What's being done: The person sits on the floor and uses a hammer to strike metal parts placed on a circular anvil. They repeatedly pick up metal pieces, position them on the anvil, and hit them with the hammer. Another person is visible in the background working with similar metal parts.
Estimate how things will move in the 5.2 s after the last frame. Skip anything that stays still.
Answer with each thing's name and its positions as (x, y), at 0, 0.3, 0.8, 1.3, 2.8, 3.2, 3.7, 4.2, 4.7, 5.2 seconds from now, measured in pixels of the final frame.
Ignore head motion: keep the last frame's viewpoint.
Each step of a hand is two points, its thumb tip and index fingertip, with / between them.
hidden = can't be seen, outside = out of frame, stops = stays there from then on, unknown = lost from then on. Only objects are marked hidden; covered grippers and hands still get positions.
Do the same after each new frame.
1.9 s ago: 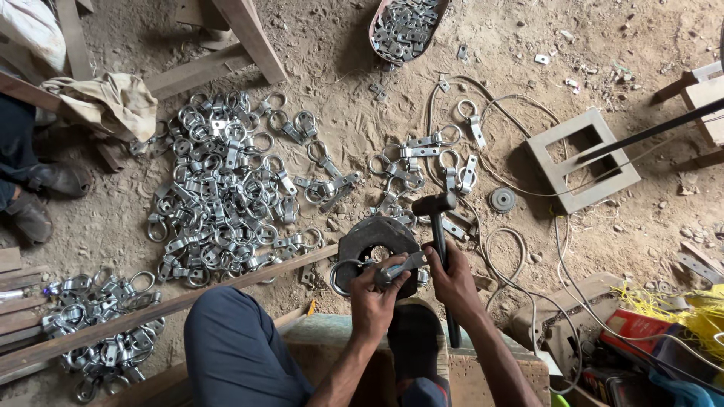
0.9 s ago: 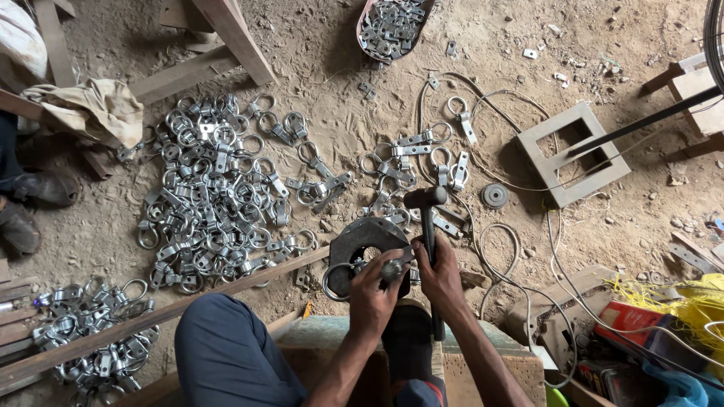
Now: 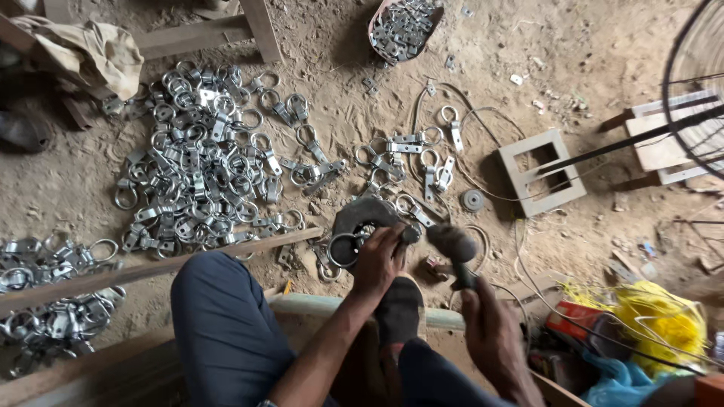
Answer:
black hammer: (462, 269) (622, 319) (490, 307) (480, 281) (431, 216) (437, 219) (440, 219) (436, 217) (477, 225) (544, 267)
steel punch: (405, 239) (407, 233) (391, 230) (358, 225) (288, 214) (376, 231) (392, 233) (403, 235) (410, 232) (409, 234)
metal strap with ring: (364, 243) (364, 240) (361, 241) (368, 243) (368, 237) (376, 235) (376, 234) (369, 234) stops
left hand: (406, 245)/(406, 223) (408, 239)/(405, 220) (398, 237)/(393, 232) (374, 228)/(378, 222) (295, 215)/(305, 215) (391, 235)/(385, 223) (407, 234)/(404, 222) (409, 239)/(409, 221) (410, 240)/(412, 217) (412, 244)/(410, 223)
right hand: (465, 294)/(469, 291) (462, 310)/(468, 294) (496, 331)/(479, 332) (461, 295)/(464, 304) (411, 228)/(421, 231) (412, 231)/(424, 224) (415, 229)/(423, 224) (413, 229)/(423, 228) (478, 248)/(465, 249) (499, 297)/(492, 286)

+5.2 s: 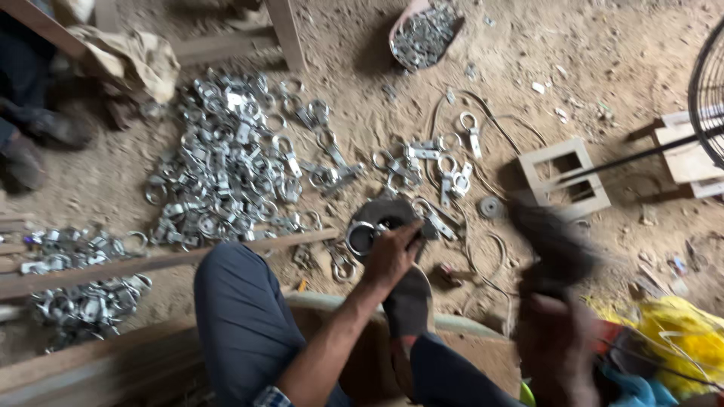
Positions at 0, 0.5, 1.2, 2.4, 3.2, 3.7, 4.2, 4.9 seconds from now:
black hammer: (554, 266) (486, 270) (497, 294) (453, 241) (493, 262) (518, 290) (481, 234) (438, 222)
steel punch: (421, 233) (417, 227) (397, 221) (415, 226) (424, 225) (395, 210) (380, 208) (340, 195)
metal strap with ring: (382, 234) (382, 228) (391, 218) (382, 224) (393, 215) (405, 219) (398, 218) (379, 225)
left hand: (424, 243)/(422, 222) (425, 231)/(420, 219) (411, 227)/(410, 216) (419, 234)/(419, 216) (426, 233)/(426, 216) (408, 218)/(406, 209) (393, 214)/(390, 209) (355, 191)/(351, 208)
right hand: (508, 294)/(502, 283) (492, 298)/(479, 304) (498, 309)/(480, 322) (460, 269)/(458, 270) (491, 292)/(499, 277) (518, 305)/(495, 314) (458, 238)/(457, 239) (428, 224)/(431, 239)

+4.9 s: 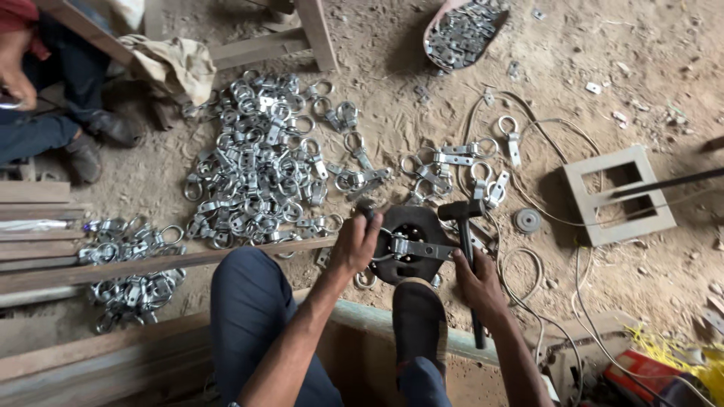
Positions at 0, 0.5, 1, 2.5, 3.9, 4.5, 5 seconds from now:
black hammer: (467, 249) (463, 250) (475, 254) (485, 254) (485, 254) (505, 263) (594, 342)
steel punch: (368, 215) (356, 248) (401, 247) (436, 258) (442, 258) (446, 262) (457, 257)
metal strap with ring: (405, 248) (404, 268) (414, 262) (421, 257) (422, 258) (421, 256) (414, 252)
left hand: (381, 211)/(378, 227) (365, 244)/(377, 240) (414, 251)/(416, 246) (454, 265)/(447, 249) (457, 264)/(453, 252) (453, 271)/(459, 250) (456, 265)/(459, 245)
right hand: (456, 251)/(458, 266) (454, 259)/(454, 269) (458, 256)/(458, 263) (467, 256)/(465, 264) (466, 259)/(469, 266) (506, 270)/(488, 274) (566, 353)/(548, 343)

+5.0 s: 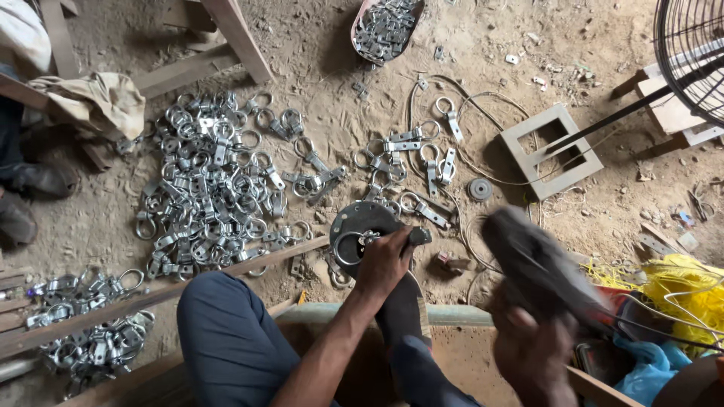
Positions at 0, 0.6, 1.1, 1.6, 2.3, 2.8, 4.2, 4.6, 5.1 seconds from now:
black hammer: (541, 285) (479, 271) (452, 250) (431, 240) (433, 248) (444, 280) (445, 287) stops
steel punch: (414, 239) (390, 237) (276, 253) (320, 253) (325, 249) (323, 253) stops
metal strap with ring: (373, 243) (376, 245) (361, 261) (371, 263) (377, 259) (382, 262) stops
left hand: (414, 246)/(414, 226) (399, 242)/(400, 234) (314, 253)/(304, 252) (338, 261)/(329, 261) (341, 260)/(322, 253) (343, 259)/(324, 253) (342, 262)/(328, 271) (341, 261)/(328, 274) (341, 260)/(327, 267)
right hand: (519, 302)/(504, 297) (481, 287)/(462, 298) (432, 263)/(439, 266) (418, 247)/(425, 258) (424, 246)/(427, 261) (436, 244)/(435, 274) (442, 248)/(431, 258) (440, 249)/(430, 255) (442, 249)/(428, 263)

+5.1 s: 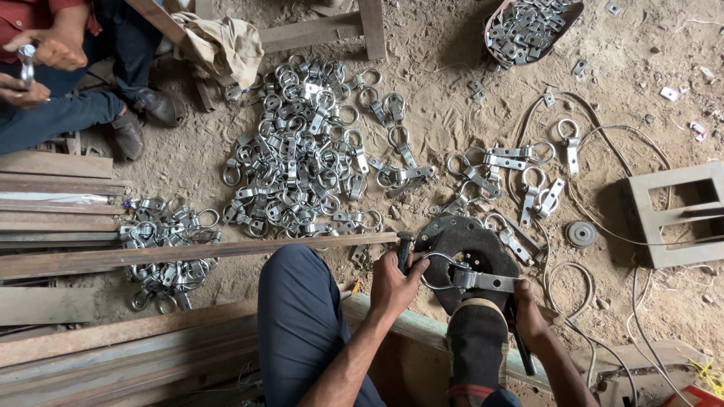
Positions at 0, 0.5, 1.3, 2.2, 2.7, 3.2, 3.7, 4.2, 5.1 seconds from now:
black hammer: (517, 326) (517, 327) (517, 327) (528, 333) (548, 277) (564, 277) (613, 288) (584, 289) (582, 292)
steel punch: (404, 251) (404, 252) (404, 253) (411, 252) (405, 250) (408, 257) (557, 287) (553, 310) (526, 299)
metal strap with ring: (465, 278) (465, 279) (465, 279) (474, 278) (471, 272) (478, 277) (499, 271) (499, 272) (465, 277)
left hand: (425, 261)/(408, 263) (426, 262)/(408, 261) (427, 263)/(412, 271) (433, 264)/(425, 263) (428, 257)/(413, 267) (428, 272)/(422, 253) (530, 285)/(553, 268) (533, 304)/(559, 287) (462, 255)/(451, 216)
right hand: (530, 283)/(503, 289) (533, 286)/(518, 282) (535, 286)/(515, 281) (536, 285)/(504, 291) (524, 277)/(531, 271) (535, 283)/(553, 272) (597, 304)/(581, 293) (549, 305)/(565, 300) (542, 311)/(559, 293)

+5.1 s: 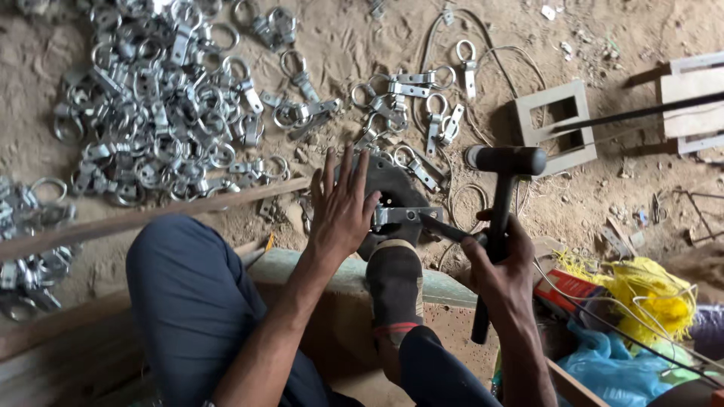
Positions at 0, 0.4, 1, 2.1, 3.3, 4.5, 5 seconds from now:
black hammer: (500, 215) (496, 205) (497, 198) (491, 264) (497, 287) (435, 187) (432, 192)
steel punch: (449, 231) (442, 218) (441, 216) (443, 221) (347, 197) (304, 158) (308, 157)
metal strap with ring: (385, 216) (381, 213) (380, 215) (382, 213) (392, 231) (369, 207) (375, 206)
left hand: (378, 192)/(361, 149) (371, 188)/(355, 150) (372, 188)/(356, 151) (438, 227)/(441, 209) (363, 220)/(371, 214) (310, 170)/(329, 170) (311, 167)/(316, 153)
right hand: (466, 241)/(478, 219) (462, 217)/(474, 210) (458, 214)/(477, 206) (494, 292)/(484, 284) (505, 306)/(476, 307) (418, 199)/(423, 201) (414, 204)/(417, 202)

